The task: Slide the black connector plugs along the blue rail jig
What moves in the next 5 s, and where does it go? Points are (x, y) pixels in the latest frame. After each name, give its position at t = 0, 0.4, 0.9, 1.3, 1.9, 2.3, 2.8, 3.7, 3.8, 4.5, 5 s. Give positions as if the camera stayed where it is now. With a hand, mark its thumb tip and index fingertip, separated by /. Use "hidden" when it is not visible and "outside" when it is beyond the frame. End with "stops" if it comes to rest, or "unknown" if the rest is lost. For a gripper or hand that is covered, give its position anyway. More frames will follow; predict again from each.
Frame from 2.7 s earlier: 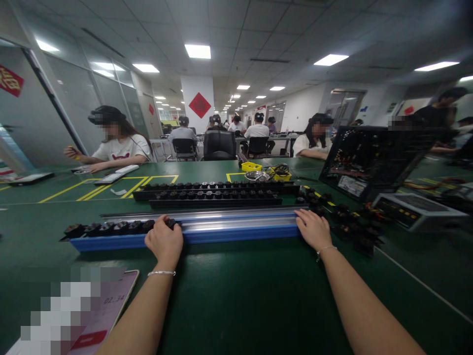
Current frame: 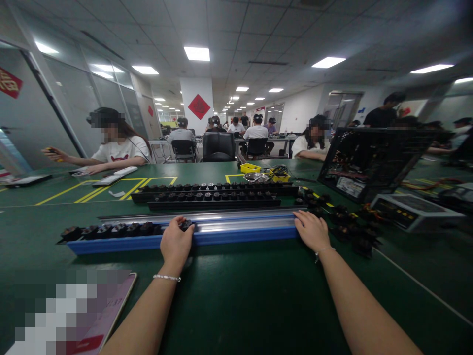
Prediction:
black connector plug: (186, 226) (187, 225) (189, 225) (190, 226) (191, 226) (193, 226) (196, 227) (201, 226) (202, 226) (205, 225) (207, 225)
left hand: (191, 224)/(183, 219) (192, 224)/(184, 219) (194, 225)/(186, 219) (195, 225)/(188, 219) (197, 225)/(186, 219) (200, 225)/(187, 223) (201, 226)/(191, 225) (204, 227)/(196, 231) (205, 228)/(196, 231) (204, 227)/(199, 230) (204, 226)/(200, 229)

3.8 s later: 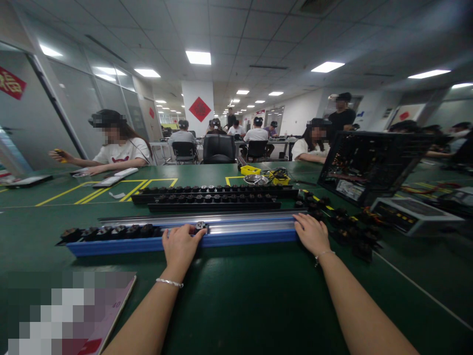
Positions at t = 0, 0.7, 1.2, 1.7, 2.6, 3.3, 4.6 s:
black connector plug: (202, 228) (205, 228) (207, 227) (209, 228) (213, 228) (216, 228) (220, 227)
left hand: (205, 230)/(196, 233) (204, 229)/(199, 232) (204, 228)/(200, 231) (205, 228)/(200, 232) (206, 230)/(207, 232) (209, 232)/(210, 233) (213, 236)/(216, 232)

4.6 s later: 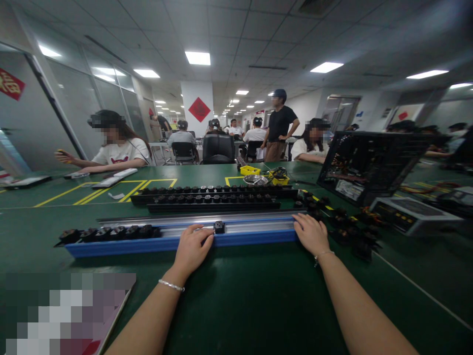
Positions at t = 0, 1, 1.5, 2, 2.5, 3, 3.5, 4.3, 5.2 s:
black connector plug: (220, 228) (223, 227) (225, 227) (226, 228) (226, 227) (228, 227) (230, 227) (233, 227) (236, 226)
left hand: (212, 236)/(215, 233) (216, 239)/(218, 232) (218, 240)/(220, 232) (218, 241)/(220, 232) (220, 243)/(223, 232) (222, 243)/(225, 232) stops
right hand: (296, 222)/(292, 217) (297, 222)/(292, 217) (297, 222)/(292, 217) (282, 223)/(277, 217) (235, 233)/(236, 221) (229, 228)/(231, 221) (228, 228)/(231, 223) (232, 228)/(234, 224) (234, 226)/(238, 220)

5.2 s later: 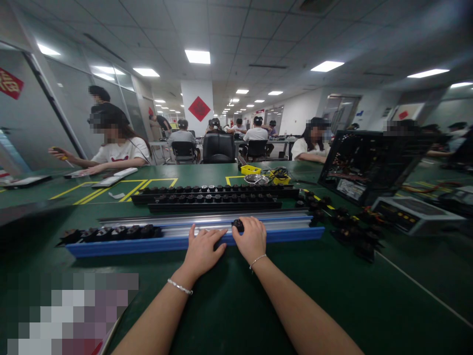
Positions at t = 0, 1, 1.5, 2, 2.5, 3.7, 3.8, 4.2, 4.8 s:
black connector plug: (238, 226) (241, 226) (245, 226) (248, 226) (252, 225) (258, 225) (259, 225) (260, 224) (263, 224)
right hand: (236, 226)/(239, 219) (239, 226)/(241, 221) (242, 226)/(244, 222) (247, 226)/(247, 222) (251, 225)/(251, 222) (256, 225)/(257, 222) (257, 225)/(257, 222) (259, 225)/(259, 223) (261, 224)/(261, 222)

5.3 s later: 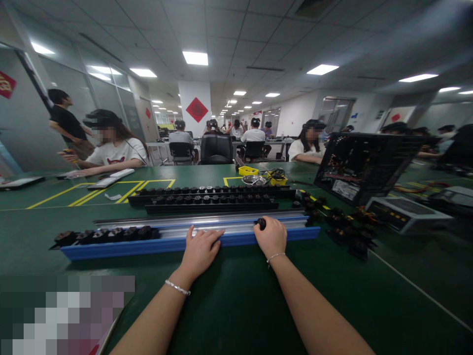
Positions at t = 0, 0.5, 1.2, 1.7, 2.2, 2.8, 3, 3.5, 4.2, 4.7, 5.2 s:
black connector plug: (262, 224) (263, 224) (266, 224) (268, 224) (269, 224) (270, 224) (270, 224) (272, 224) (273, 223) (275, 223) (278, 223)
right hand: (260, 225)/(260, 222) (260, 224)/(262, 220) (264, 223)/(266, 221) (265, 223)/(269, 221) (266, 224)/(269, 224) (267, 224)/(270, 223) (267, 223)/(271, 221) (269, 223)/(273, 219) (270, 223)/(274, 220) (272, 222)/(276, 220) (275, 223)/(278, 220)

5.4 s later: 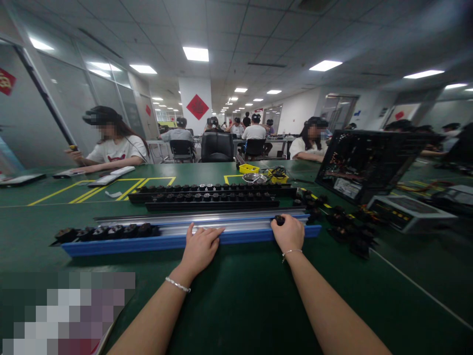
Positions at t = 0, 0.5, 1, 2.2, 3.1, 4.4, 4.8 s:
black connector plug: (279, 221) (283, 221) (284, 221) (290, 220) (293, 220) (297, 220) (299, 220)
right hand: (276, 220)/(279, 218) (279, 220)/(282, 218) (281, 220)/(284, 218) (286, 219)/(289, 218) (289, 219)/(292, 218) (293, 219)/(295, 217) (294, 218)/(297, 218)

